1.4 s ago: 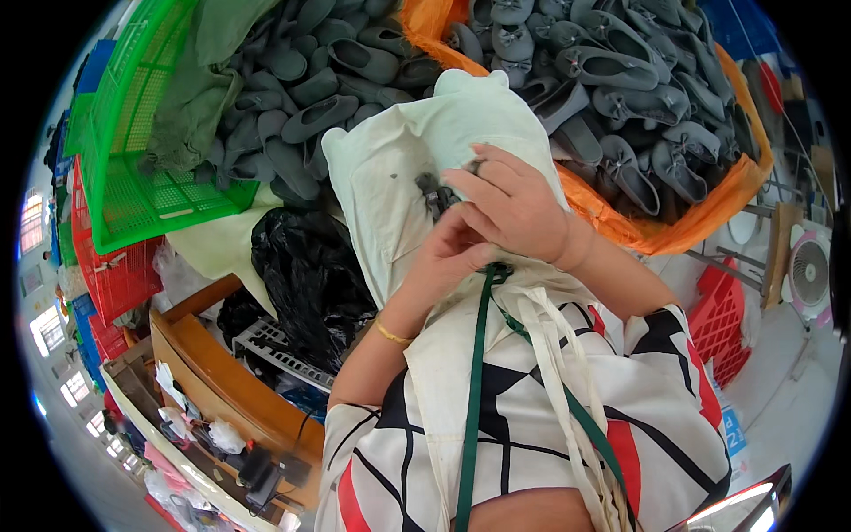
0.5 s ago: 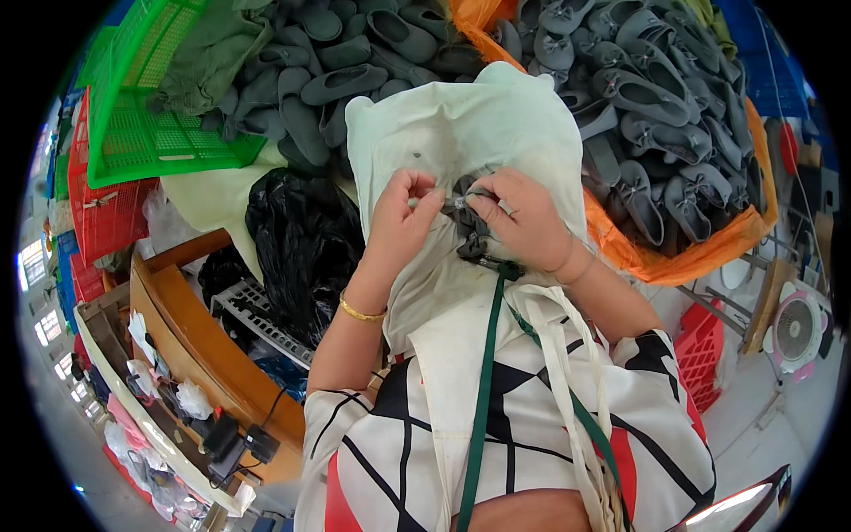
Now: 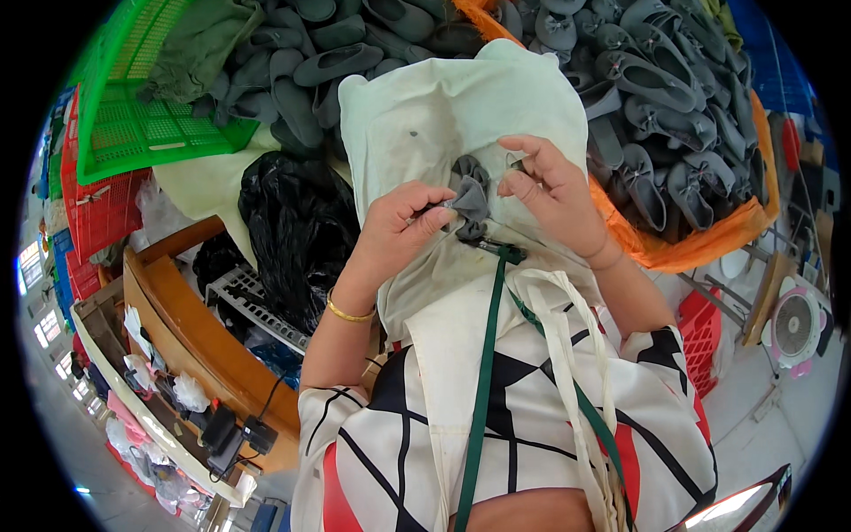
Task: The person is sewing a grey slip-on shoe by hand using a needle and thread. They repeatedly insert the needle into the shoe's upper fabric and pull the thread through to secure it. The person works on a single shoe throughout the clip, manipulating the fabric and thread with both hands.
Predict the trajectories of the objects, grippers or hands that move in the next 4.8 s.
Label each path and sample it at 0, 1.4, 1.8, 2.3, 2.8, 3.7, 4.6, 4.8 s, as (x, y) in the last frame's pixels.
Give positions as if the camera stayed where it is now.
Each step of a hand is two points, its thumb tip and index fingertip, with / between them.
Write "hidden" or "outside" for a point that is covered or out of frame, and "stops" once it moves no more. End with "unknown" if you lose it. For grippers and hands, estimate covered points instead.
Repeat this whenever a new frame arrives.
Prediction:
grey fabric bow: (460, 202) (472, 253) (478, 269) (482, 272) (485, 283) (452, 251) (394, 203) (430, 204)
sewing needle with thread: (507, 162) (479, 244) (474, 258) (478, 260) hidden hidden (790, 267) (743, 211)
left hand: (450, 215)/(452, 202) (456, 257)/(458, 241) (464, 272)/(463, 257) (470, 276)/(468, 262) (467, 280)/(470, 270) (465, 257)/(466, 247) (386, 213)/(384, 203) (424, 213)/(418, 204)
right hand: (509, 180)/(498, 172) (491, 245)/(479, 243) (486, 259)/(481, 259) (496, 263)/(486, 264) (488, 272)/(489, 272) (478, 261)/(474, 258) (795, 264)/(793, 273) (749, 218)/(751, 220)

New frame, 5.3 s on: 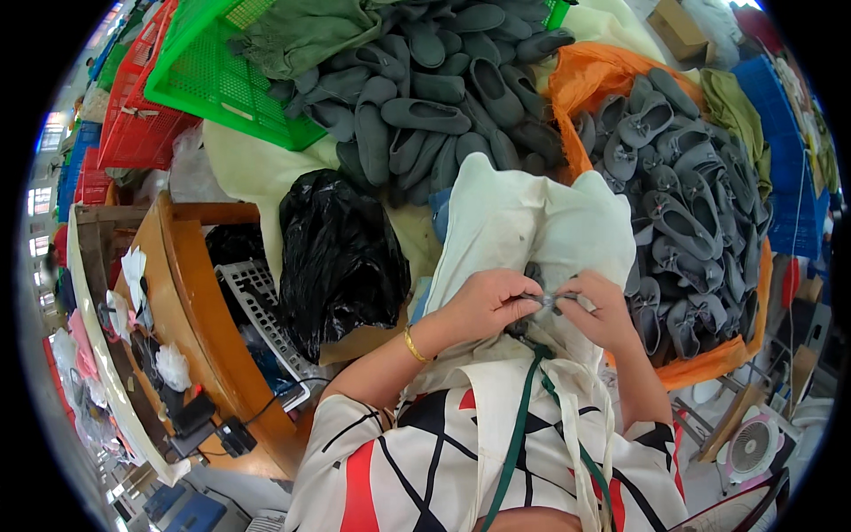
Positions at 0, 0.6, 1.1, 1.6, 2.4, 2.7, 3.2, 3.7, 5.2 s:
grey slip-on shoe: (425, 116) (425, 116) (465, 126) (459, 277) (473, 279) (473, 279) (473, 280) (473, 283) (466, 286)
grey fabric bow: (548, 301) (606, 250) (600, 244) (594, 224) (484, 293) stops
sewing needle with thread: hidden hidden hidden hidden (524, 283) (509, 281) (508, 282) (507, 284) (514, 265)
left hand: (529, 297)/(532, 289) (480, 172)/(478, 176) (458, 110)/(465, 108) (468, 282)/(466, 262) (489, 273)/(496, 271) (490, 275)/(494, 273) (490, 277)/(493, 276) (492, 279)/(498, 279) (507, 291)/(509, 277)
right hand: (565, 303)/(565, 291) (615, 262)/(620, 248) (609, 256)/(614, 246) (602, 238)/(608, 233) (525, 294)/(522, 288) (522, 292)/(518, 287) (522, 294)/(516, 288) (519, 295)/(515, 289) (519, 276)/(523, 270)

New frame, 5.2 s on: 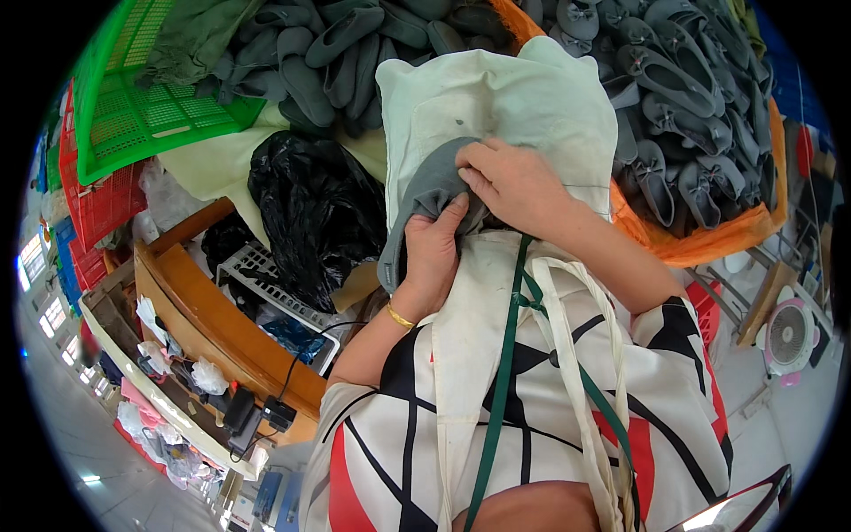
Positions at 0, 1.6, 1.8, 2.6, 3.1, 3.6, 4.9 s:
grey slip-on shoe: (425, 199) (483, 180) (473, 183) (477, 178) (474, 172) (471, 168) (475, 165)
grey fabric bow: (441, 205) (476, 216) (468, 216) (477, 210) (472, 208) (469, 206) (490, 211)
sewing needle with thread: (457, 165) hidden hidden (568, 190) (488, 224) (482, 217) (494, 225)
left hand: (460, 196)/(461, 178) (488, 213)/(485, 197) (476, 213)/(472, 200) (481, 222)/(470, 205) (460, 210)/(471, 207) (454, 207)/(468, 203) (483, 224)/(481, 215)
right hand: (467, 176)/(470, 168) (535, 220)/(542, 207) (521, 226)/(533, 217) (570, 200)/(569, 195) (509, 234)/(502, 226) (501, 227)/(492, 222) (496, 225)/(497, 228)

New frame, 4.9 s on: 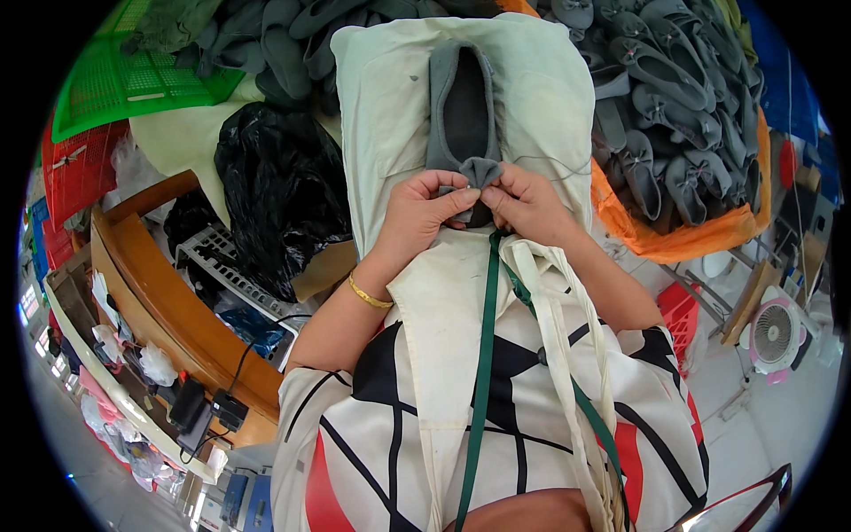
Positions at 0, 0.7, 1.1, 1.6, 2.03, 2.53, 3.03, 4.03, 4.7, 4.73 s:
grey fabric bow: (476, 178) (482, 179) (482, 179) (479, 184) (453, 194) (480, 213) (478, 202) stops
sewing needle with thread: (480, 194) hidden hidden hidden (467, 193) (774, 172) (801, 241) (477, 189) (470, 187) (469, 187)
left hand: (468, 191)/(466, 183) (469, 190)/(468, 181) (472, 193)/(469, 184) (475, 195)/(473, 187) (472, 201)/(470, 193) (467, 221)/(469, 208) (467, 207)/(467, 193) (465, 217)/(466, 209) stops
right hand: (483, 195)/(484, 199) (491, 201)/(480, 194) (482, 195)/(477, 174) (490, 175)/(491, 160) (471, 196)/(489, 197) (799, 188)/(797, 200) (807, 233)/(806, 228) (499, 196)/(488, 190) (481, 188)/(480, 181) (480, 187)/(480, 179)

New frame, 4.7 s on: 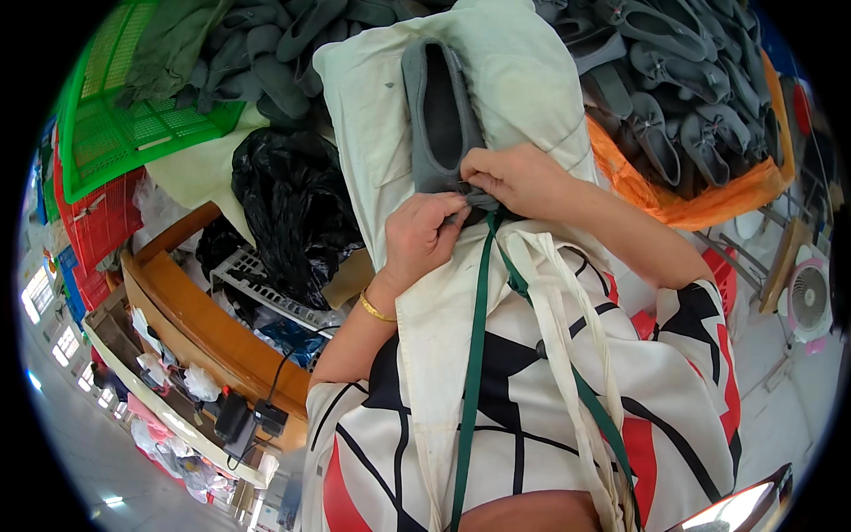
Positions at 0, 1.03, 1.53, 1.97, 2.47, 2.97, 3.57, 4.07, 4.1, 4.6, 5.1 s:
grey slip-on shoe: (441, 124) (432, 106) (443, 128) (440, 125) stops
grey fabric bow: (473, 198) (473, 201) (467, 196) (461, 198) (460, 197) (458, 197) (456, 197) (454, 195) (454, 195) (456, 205) (467, 194)
sewing needle with thread: (463, 182) (429, 114) (473, 93) (512, 78) (469, 194) (470, 195) (462, 191) (463, 187) (463, 187) (457, 185) (456, 150)
left hand: (462, 211)/(460, 204) (461, 210)/(461, 198) (458, 202)/(457, 191) (456, 206)/(451, 189) (457, 206)/(447, 196) unknown
right hand: (473, 181)/(473, 172) (428, 121)/(436, 135) unknown

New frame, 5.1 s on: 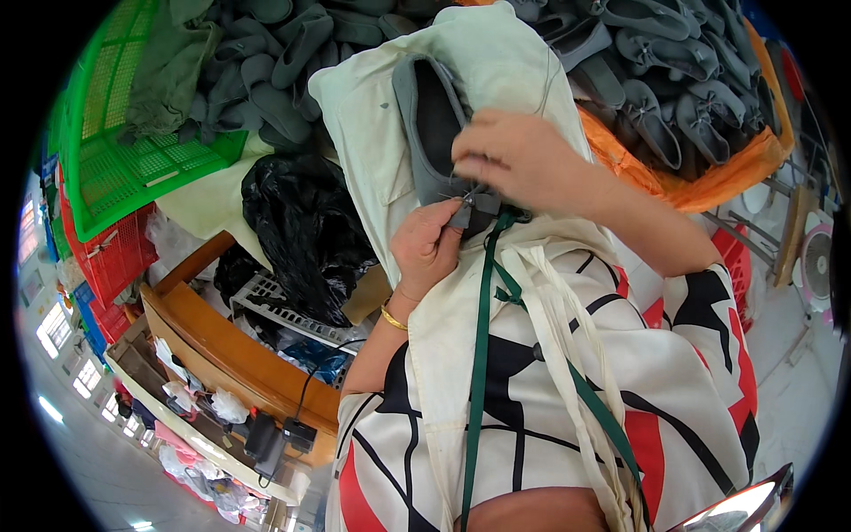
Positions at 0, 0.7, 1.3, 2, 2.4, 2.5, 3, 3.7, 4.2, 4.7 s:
grey slip-on shoe: (435, 136) (443, 140) (447, 138) (429, 137) (423, 138) (417, 126) (444, 143) (395, 188) (403, 165) (399, 158)
grey fabric bow: (471, 203) (474, 210) (475, 206) (469, 212) (463, 206) (458, 209) (465, 195) (354, 154) (375, 121) (388, 137)
sewing needle with thread: (453, 162) hidden hidden (439, 141) (425, 125) (409, 121) (458, 117) (596, 91) (387, 93) hidden
left hand: (454, 222)/(456, 204) (463, 220)/(463, 204) (457, 222)/(456, 206) (460, 223)/(458, 208) (456, 216)/(457, 205) (457, 210)/(458, 202) (462, 225)/(434, 228) (330, 120)/(334, 99) (371, 132)/(347, 143) (384, 154)/(373, 144)
right hand: (467, 164)/(468, 156) outside/(587, 4) (568, 40)/(552, 22) (454, 167)/(470, 163) (427, 142)/(455, 145) (412, 138)/(441, 142) (450, 112)/(470, 110) (604, 92)/(615, 93) (392, 104)/(394, 82) (404, 144)/(399, 126)

